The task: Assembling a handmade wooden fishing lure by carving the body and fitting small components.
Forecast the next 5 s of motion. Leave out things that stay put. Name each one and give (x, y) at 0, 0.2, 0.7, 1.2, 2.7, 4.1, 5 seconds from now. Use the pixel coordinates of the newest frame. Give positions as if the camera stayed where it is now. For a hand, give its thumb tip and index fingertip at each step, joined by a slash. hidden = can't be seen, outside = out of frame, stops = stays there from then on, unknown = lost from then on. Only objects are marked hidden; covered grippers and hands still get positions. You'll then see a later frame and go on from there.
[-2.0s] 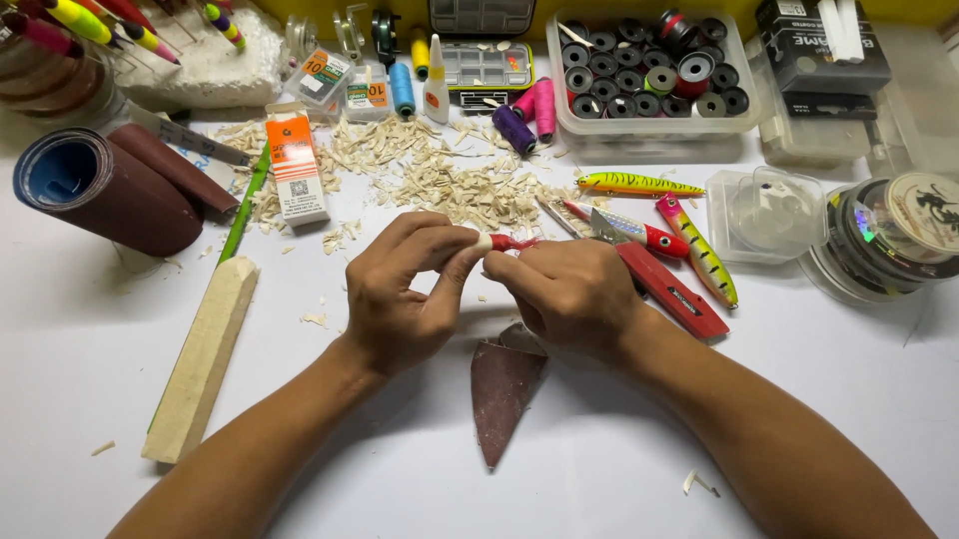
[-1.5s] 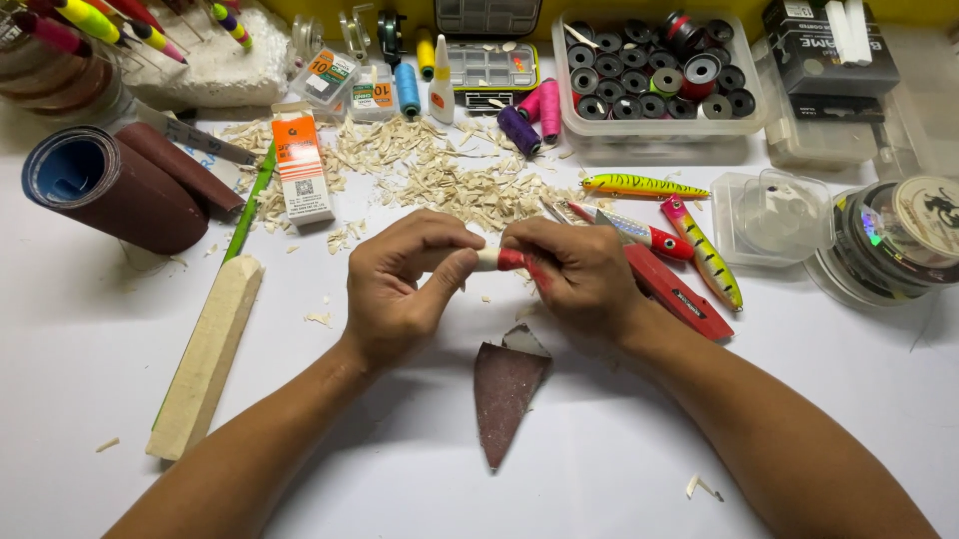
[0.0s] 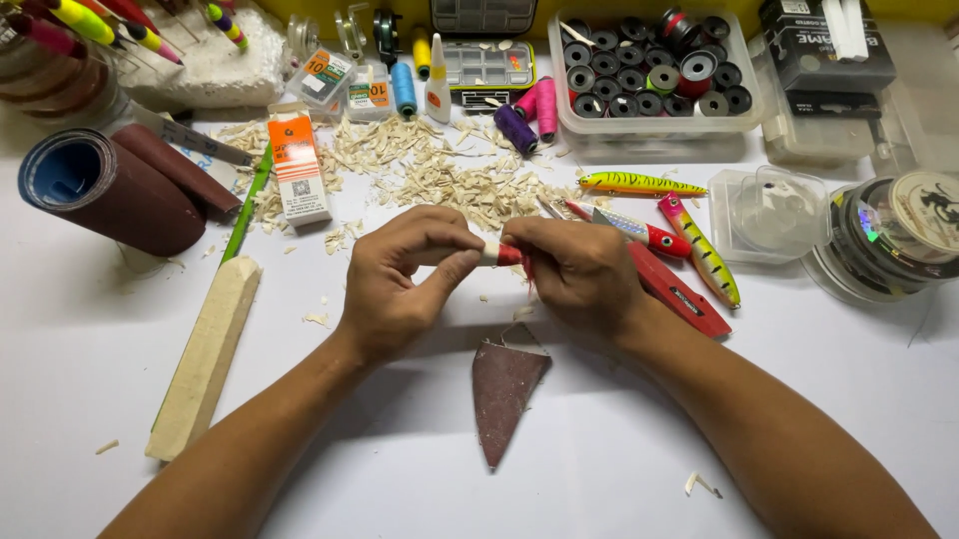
wooden lure body with red thread wrapping: (489, 255) (468, 234) (487, 259) (464, 244) (454, 237) (441, 223) (463, 244)
left hand: (479, 251)/(482, 243) (453, 230)/(462, 225) (474, 252)/(477, 243) (471, 244)/(458, 219) (456, 233)/(420, 220) (434, 216)/(399, 220) (467, 243)/(440, 241)
right hand: (518, 237)/(494, 241) (494, 260)/(494, 268) (519, 235)/(497, 239) (504, 267)/(473, 258) (490, 279)/(472, 274) (496, 275)/(477, 272) (503, 273)/(478, 259)

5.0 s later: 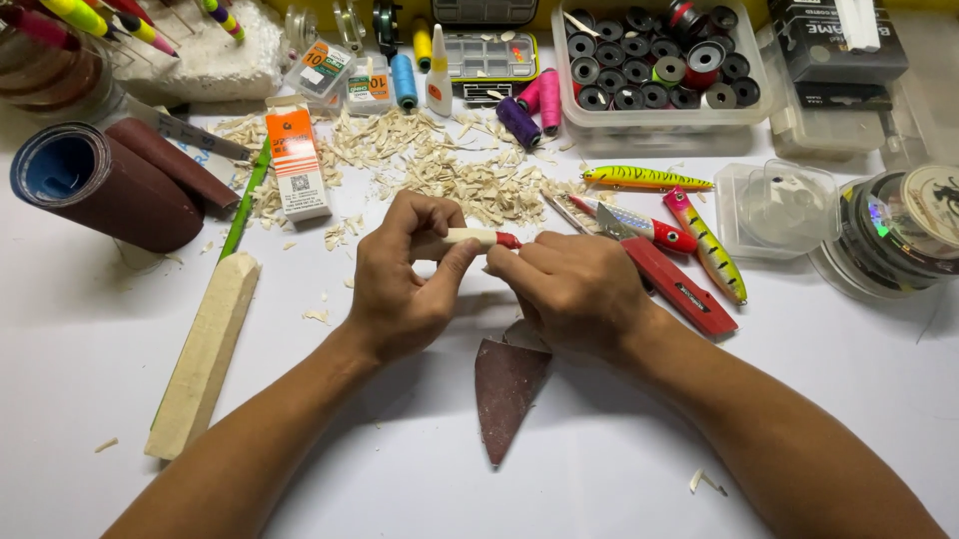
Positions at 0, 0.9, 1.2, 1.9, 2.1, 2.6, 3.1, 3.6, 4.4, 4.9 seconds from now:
left hand: (472, 237)/(444, 236) (479, 245)/(445, 247) (465, 239)/(430, 232) (466, 242)/(430, 231) (450, 220)/(412, 219) (483, 247)/(447, 236) (482, 249)/(447, 242) (449, 219)/(409, 220) (470, 235)/(428, 235) (450, 223)/(413, 225)
right hand: (509, 268)/(484, 254) (513, 254)/(482, 246) (517, 242)/(503, 237) (512, 239)/(502, 239) (497, 256)/(493, 260) (519, 238)/(506, 241) (517, 248)/(492, 245) (491, 273)/(469, 265) (509, 269)/(475, 255) (500, 260)/(489, 259)

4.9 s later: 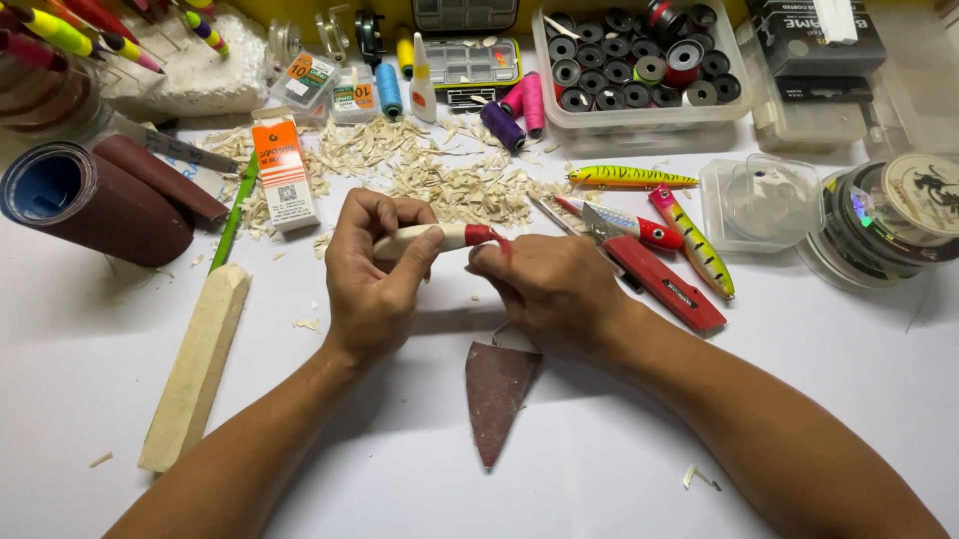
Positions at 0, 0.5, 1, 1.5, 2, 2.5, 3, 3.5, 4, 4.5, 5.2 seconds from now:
wooden lure body with red thread wrapping: (442, 237) (455, 255) (449, 248) (439, 233) (449, 244) (446, 238) (458, 249) (447, 237) (461, 239) (474, 252) (467, 265)
left hand: (434, 228)/(396, 232) (457, 249)/(419, 244) (453, 243)/(413, 247) (428, 222)/(388, 229) (443, 233)/(400, 234) (447, 236)/(410, 242) (455, 251)/(417, 246) (438, 239)/(397, 234) (462, 250)/(423, 259) (454, 267)/(438, 280) (446, 277)/(424, 284)
right hand: (485, 264)/(475, 262) (503, 238)/(493, 246) (503, 260)/(468, 259) (486, 275)/(468, 276) (496, 242)/(487, 248) (484, 282)/(461, 273) (508, 240)/(494, 242) (476, 269)/(490, 280) (492, 266)/(467, 257) (511, 245)/(479, 234) (505, 241)/(485, 240)

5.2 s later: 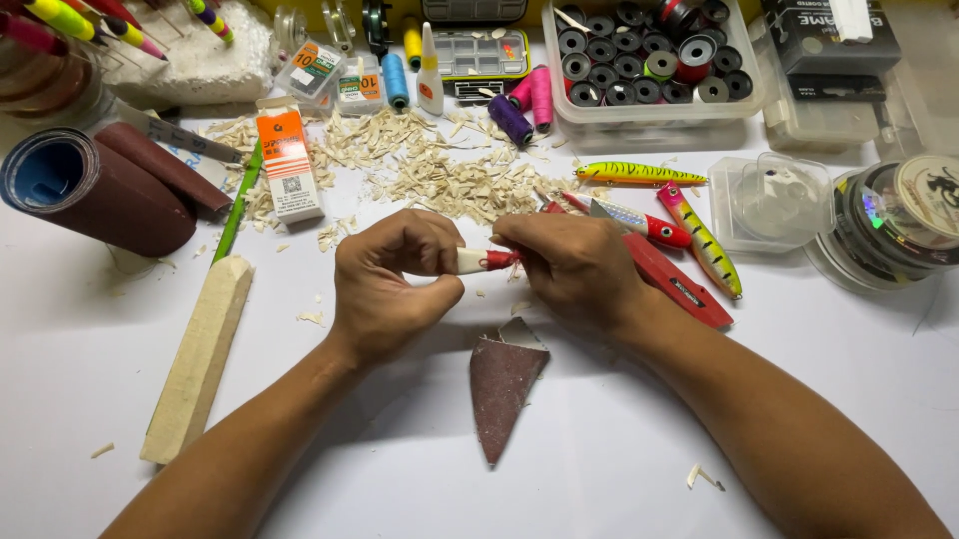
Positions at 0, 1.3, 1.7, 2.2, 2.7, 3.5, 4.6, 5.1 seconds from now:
wooden lure body with red thread wrapping: (472, 260) (453, 242) (469, 267) (461, 253) (448, 242) (460, 258) (452, 253) (461, 262)
left hand: (451, 272)/(428, 278) (434, 251)/(417, 272) (449, 275)/(424, 287) (442, 260)/(423, 279) (427, 251)/(393, 266) (435, 264)/(402, 275) (431, 259)/(394, 270) (445, 269)/(426, 285)
right hand: (511, 236)/(490, 235) (489, 281)/(470, 281) (501, 244)/(489, 248) (497, 275)/(462, 266) (497, 247)/(495, 256) (505, 242)/(491, 247) (497, 254)/(495, 265) (491, 279)/(466, 267)

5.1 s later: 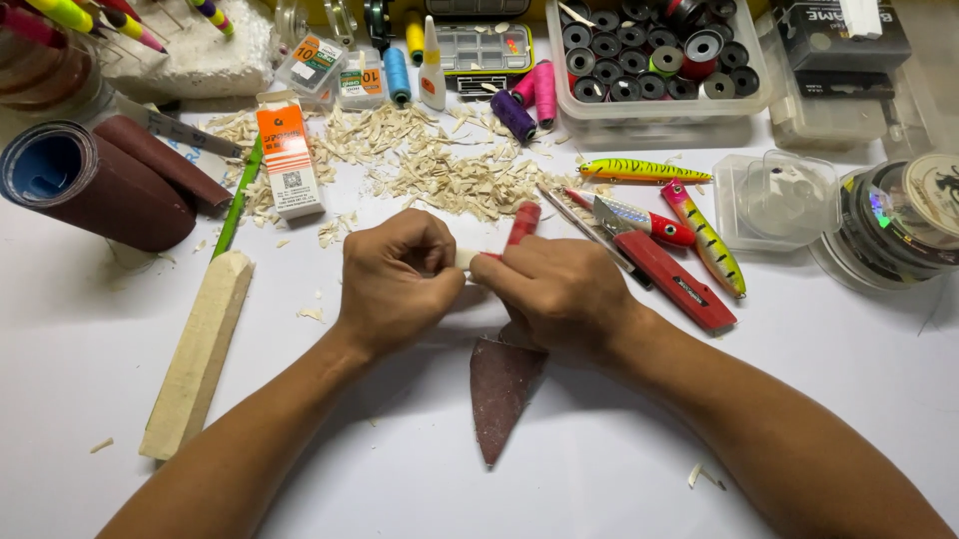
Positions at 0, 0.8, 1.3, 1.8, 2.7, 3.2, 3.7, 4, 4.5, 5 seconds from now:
wooden lure body with red thread wrapping: (465, 259) (449, 249) (458, 253) (471, 267) (468, 263) (469, 257) (450, 238) (461, 252) (473, 263) (461, 251)
left hand: (448, 265)/(429, 281) (428, 254)/(393, 262) (439, 262)/(399, 268) (447, 272)/(425, 284) (446, 270)/(409, 279) (448, 263)/(427, 282) (431, 246)/(394, 265) (444, 260)/(428, 276) (454, 271)/(421, 278) (439, 258)/(420, 273)
right hand: (494, 276)/(470, 264) (505, 244)/(500, 251) (503, 252)/(496, 245) (500, 246)/(488, 253) (501, 234)/(491, 241) (498, 254)/(471, 249) (491, 253)/(488, 259) (491, 267)/(475, 267) (498, 252)/(485, 261) (487, 272)/(479, 282)

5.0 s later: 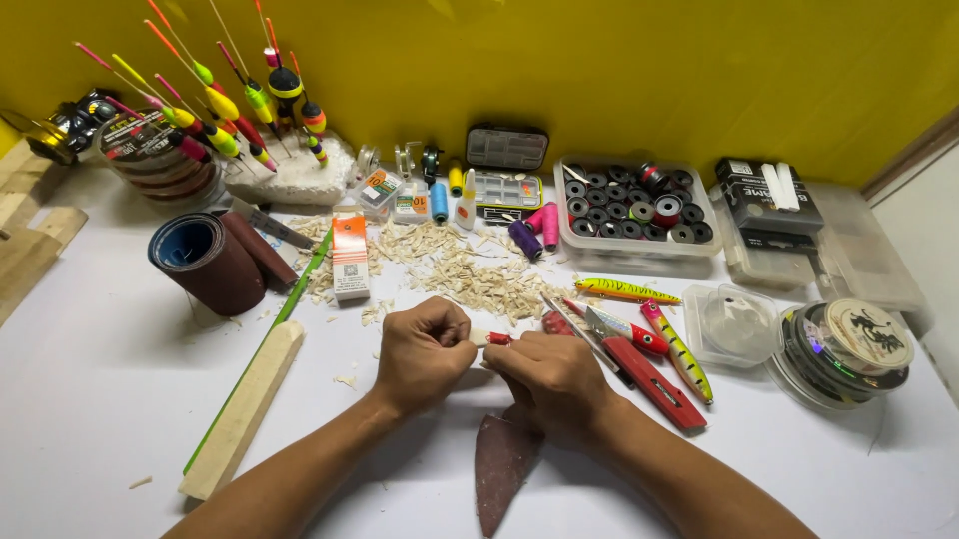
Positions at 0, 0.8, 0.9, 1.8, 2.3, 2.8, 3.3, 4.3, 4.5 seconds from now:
right hand: (499, 356)/(492, 365) (505, 346)/(492, 350) (505, 343)/(493, 346) (503, 345)/(490, 351) (507, 339)/(505, 344) (511, 341)/(493, 342) (492, 353)/(488, 362) (513, 336)/(499, 343) (506, 338)/(494, 340)

